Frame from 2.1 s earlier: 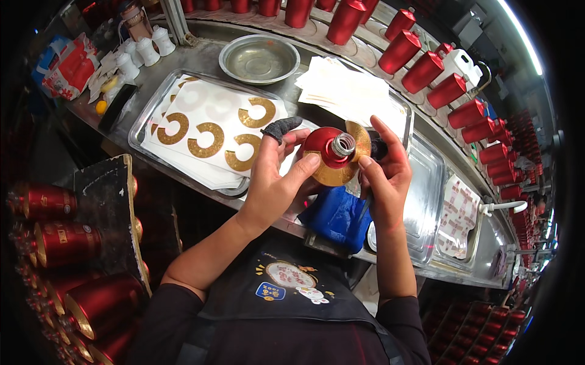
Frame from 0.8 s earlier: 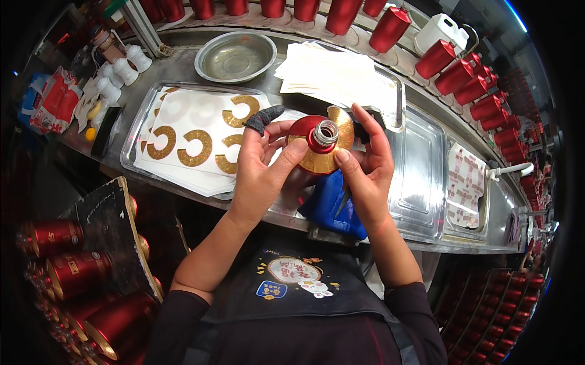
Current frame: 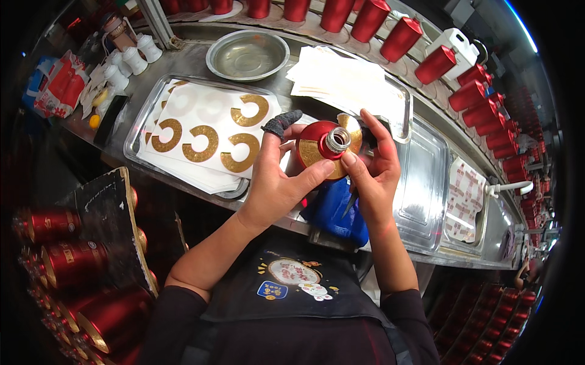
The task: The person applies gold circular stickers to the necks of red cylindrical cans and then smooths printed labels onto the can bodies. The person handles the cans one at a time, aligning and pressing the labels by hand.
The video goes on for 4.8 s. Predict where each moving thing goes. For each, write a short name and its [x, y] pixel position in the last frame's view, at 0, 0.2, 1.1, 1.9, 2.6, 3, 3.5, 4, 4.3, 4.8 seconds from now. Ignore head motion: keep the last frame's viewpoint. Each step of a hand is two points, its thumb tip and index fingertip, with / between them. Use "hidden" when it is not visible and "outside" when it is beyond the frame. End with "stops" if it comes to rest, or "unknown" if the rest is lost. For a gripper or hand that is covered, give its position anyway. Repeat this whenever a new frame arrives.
red metallic bottle: [316, 150] [319, 149] [319, 148] [312, 146] [315, 146] [317, 155] [312, 160] [313, 158] [313, 155] [311, 161]
gold C-shaped sticker: [335, 165] [333, 167] [324, 156] [329, 158] [318, 151] [318, 156] [311, 167] [320, 166] [323, 165] [314, 172]
dark blue plastic scraper: [353, 197] [355, 198] [348, 189] [347, 190] [350, 187] [352, 190] [351, 196] [350, 199] [347, 192] [350, 210]
left hand: [328, 162]/[302, 133] [318, 152]/[300, 130] [306, 157]/[305, 136] [316, 187]/[308, 166] [329, 184]/[328, 164] [328, 175]/[310, 119] [317, 198]/[317, 124] [318, 168]/[316, 117] [324, 162]/[318, 114] [322, 174]/[322, 124]
right hand: [343, 155]/[365, 113] [342, 161]/[367, 114] [335, 155]/[365, 107] [344, 142]/[354, 107] [354, 137]/[356, 104] [341, 139]/[349, 97] [340, 149]/[354, 105] [335, 155]/[349, 109] [339, 146]/[354, 104] [332, 166]/[336, 140]

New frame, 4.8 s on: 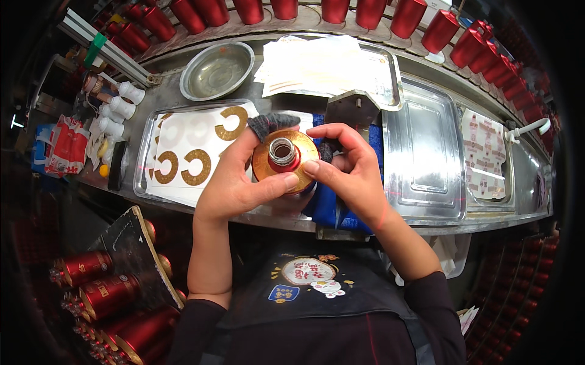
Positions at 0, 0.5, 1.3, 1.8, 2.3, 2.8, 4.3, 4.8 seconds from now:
red metallic bottle: [285, 166] [286, 167] [285, 166] [288, 166] [288, 164] [289, 165] [296, 157] [306, 155]
gold C-shaped sticker: [291, 177] [299, 176] [300, 168] [302, 171] [294, 176] [293, 180] [299, 166] [302, 162]
dark blue plastic scraper: [340, 206] [335, 202] [336, 204] [348, 173] [346, 132] [355, 140] [320, 173] [303, 176]
left hand: [294, 180]/[288, 125] [295, 174]/[292, 132] [296, 177]/[289, 130] [294, 181]/[286, 128] [292, 194]/[281, 131] [302, 202]/[285, 133] [320, 193]/[286, 125] [327, 174]/[290, 133]
right hand: [309, 165]/[310, 136] [305, 155]/[306, 136] [305, 166]/[307, 141] [340, 119]/[324, 125] [331, 134]/[341, 119] [344, 144]/[353, 129] [327, 185]/[328, 180] [322, 191]/[305, 189]

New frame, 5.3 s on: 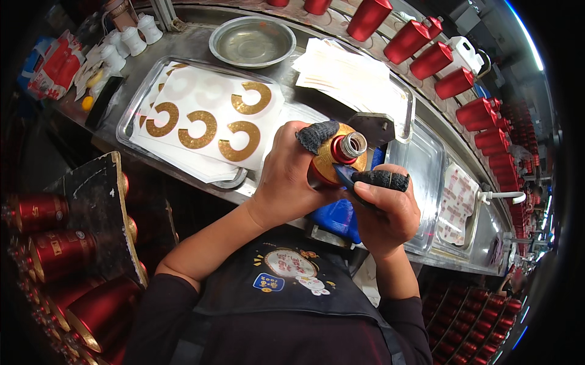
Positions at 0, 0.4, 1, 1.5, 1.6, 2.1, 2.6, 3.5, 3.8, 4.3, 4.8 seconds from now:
red metallic bottle: [332, 158] [329, 155] [329, 153] [324, 153] [322, 154] [331, 164] [329, 163] [332, 162] [334, 151] [332, 131] [364, 191]
gold C-shaped sticker: [327, 165] [325, 162] [325, 158] [314, 162] [310, 166] [319, 182] [325, 183] [335, 177] [341, 158] [326, 124] [370, 143]
dark blue plastic scraper: [346, 176] [344, 174] [309, 193] [344, 198] [362, 177] [384, 160] [369, 136] [370, 129] [326, 206] [368, 197] hidden
left hand: [336, 187]/[332, 124] [342, 199]/[329, 126] [343, 179]/[318, 127] [330, 178]/[311, 128] [327, 187]/[311, 130] [315, 217]/[313, 120] [315, 208]/[329, 124] [332, 197]/[329, 137] [347, 185]/[307, 131] [343, 166]/[314, 101] [385, 183]/[349, 150]
right hand: [340, 192]/[357, 187] [341, 190]/[354, 182] [324, 206]/[324, 196] [341, 206]/[357, 196] [357, 174]/[369, 161] [387, 144]/[394, 135] [368, 124]/[374, 115] [370, 123]/[376, 113] [333, 219]/[329, 215] [362, 205]/[378, 191] [356, 236]/[374, 205]

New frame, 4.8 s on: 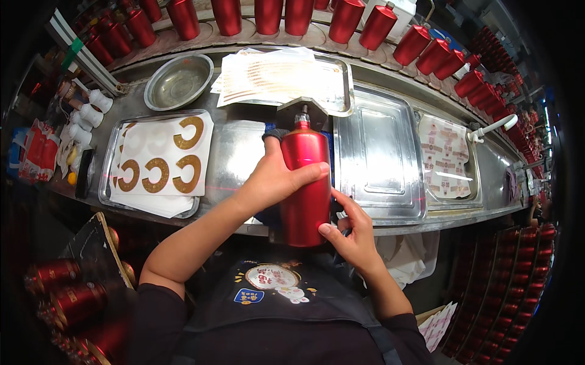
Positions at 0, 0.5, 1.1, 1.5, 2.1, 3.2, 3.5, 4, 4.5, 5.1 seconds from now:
dark blue plastic scraper: hidden hidden hidden hidden [351, 240] [360, 223] [385, 134] [368, 262] [349, 259] [352, 261]
thin gold strip label: hidden hidden hidden hidden hidden [239, 97] [363, 95] [318, 225] [303, 224] [310, 226]
left hand: [325, 167]/[288, 148] [310, 183]/[277, 153] [239, 123]/[224, 118] [230, 99]/[212, 101] [224, 102]/[218, 105] [241, 85]/[220, 84] [376, 92]/[385, 63] [296, 223]/[293, 188] [280, 221]/[263, 185] [292, 221]/[272, 173]
right hand: [319, 229]/[333, 192] [313, 234]/[329, 183] [337, 230]/[334, 184] [346, 213]/[341, 177] [348, 212]/[345, 176] [355, 191]/[355, 156] [359, 101]/[345, 79] [339, 231]/[346, 231] [328, 225]/[333, 226] [333, 228]/[337, 230]

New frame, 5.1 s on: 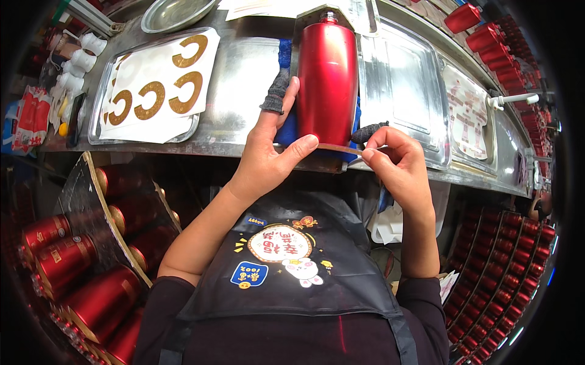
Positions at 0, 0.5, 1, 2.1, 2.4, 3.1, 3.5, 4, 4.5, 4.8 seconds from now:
red metallic bottle: [327, 84] [326, 84] [324, 84] [322, 85] [320, 85] [318, 84] [318, 84] [314, 84] stops
dark blue plastic scraper: [385, 197] [380, 196] [377, 196] [375, 200] [376, 199] [374, 196] [371, 190] [367, 190] [389, 201] [383, 194]
thin gold strip label: [336, 148] [333, 147] [335, 147] [330, 148] [332, 147] [325, 147] [326, 145] [316, 144] [320, 146] [324, 144]
left hand: [315, 141]/[292, 82] [303, 134]/[286, 86] [311, 138]/[289, 85] [299, 136]/[280, 86] [309, 141]/[283, 86] [293, 167]/[293, 146] [301, 166]/[298, 155] [314, 148]/[315, 105] [286, 162]/[283, 143] [292, 161]/[297, 145]
right hand: [364, 153]/[369, 157] [363, 152]/[367, 156] [359, 152]/[365, 156] [359, 155]/[364, 159] [359, 155]/[363, 160] [352, 152]/[358, 158] [348, 148]/[353, 152] [337, 147]/[336, 151] [359, 156]/[367, 162] [356, 150]/[362, 157]

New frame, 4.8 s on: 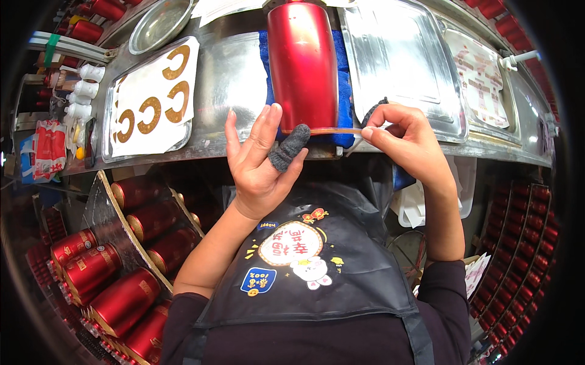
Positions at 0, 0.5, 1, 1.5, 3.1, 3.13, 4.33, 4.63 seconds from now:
dark blue plastic scraper: [402, 178] [384, 172] [395, 178] [386, 174] [381, 181] [382, 181] [378, 179] [376, 174]
thin gold strip label: [329, 130] [328, 130] [320, 131] [315, 130] stops
left hand: [299, 153]/[299, 135] [320, 136]/[320, 102] [293, 155]/[282, 135] [311, 142]/[324, 119] [292, 151]/[275, 119] [291, 152]/[276, 123] [284, 153]/[273, 133] [288, 149]/[287, 133]
right hand: [365, 132]/[374, 139] [350, 132]/[357, 136] [360, 131]/[366, 136] [351, 131]/[357, 135] [346, 135]/[352, 140] [347, 135]/[353, 139] [344, 135]/[352, 138] [343, 131]/[349, 136]

